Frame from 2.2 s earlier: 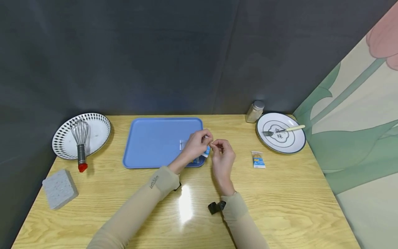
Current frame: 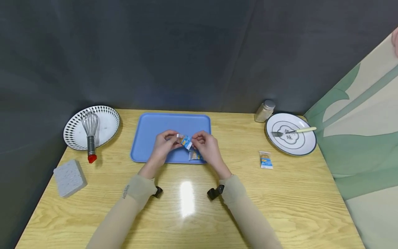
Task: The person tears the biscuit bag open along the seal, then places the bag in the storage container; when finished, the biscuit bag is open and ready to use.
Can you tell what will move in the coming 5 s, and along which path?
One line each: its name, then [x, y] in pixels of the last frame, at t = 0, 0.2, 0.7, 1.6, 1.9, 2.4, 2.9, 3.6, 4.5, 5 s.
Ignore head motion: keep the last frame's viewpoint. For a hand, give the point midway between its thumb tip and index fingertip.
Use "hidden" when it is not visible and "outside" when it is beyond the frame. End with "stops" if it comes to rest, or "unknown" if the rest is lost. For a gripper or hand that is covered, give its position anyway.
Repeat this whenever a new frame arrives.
small blue biscuit packet: [185, 142] [180, 141] [176, 142] stops
small blue biscuit packet: [266, 160] [266, 160] [266, 160] [266, 160] [266, 160] [266, 160] [266, 160] [266, 161] [262, 159] [246, 158]
thin wooden toothpick: hidden hidden hidden hidden [217, 132] [247, 139] [267, 149] [280, 161] [273, 161] [257, 158]
left hand: [184, 135] [177, 136] [172, 139] [170, 137] [182, 132] [214, 137] [239, 148] [265, 155] [263, 153] [249, 146]
right hand: [196, 139] [191, 138] [187, 138] [196, 132] [213, 131] [243, 136] [262, 145] [280, 157] [271, 156] [255, 154]

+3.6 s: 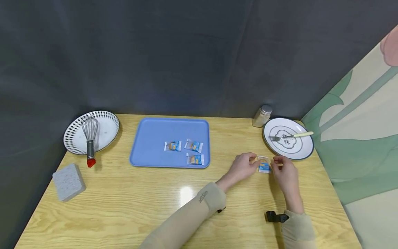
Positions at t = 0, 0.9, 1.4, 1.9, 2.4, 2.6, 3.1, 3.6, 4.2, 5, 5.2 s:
small blue biscuit packet: [264, 165] [259, 163] [243, 161] [235, 164] [229, 167] [227, 166] [221, 162] [219, 160] [215, 154] [205, 149] [201, 149]
thin wooden toothpick: [278, 165] [271, 164] [254, 162] [247, 165] hidden hidden hidden hidden hidden hidden hidden
left hand: [263, 158] [261, 157] [246, 150] [242, 154] [238, 157] [237, 157] [233, 153] [230, 151] [223, 144] [214, 139] [210, 140]
right hand: [278, 161] [269, 160] [253, 158] [244, 161] [240, 160] [238, 159] [234, 156] [231, 153] [225, 148] [218, 148] [215, 147]

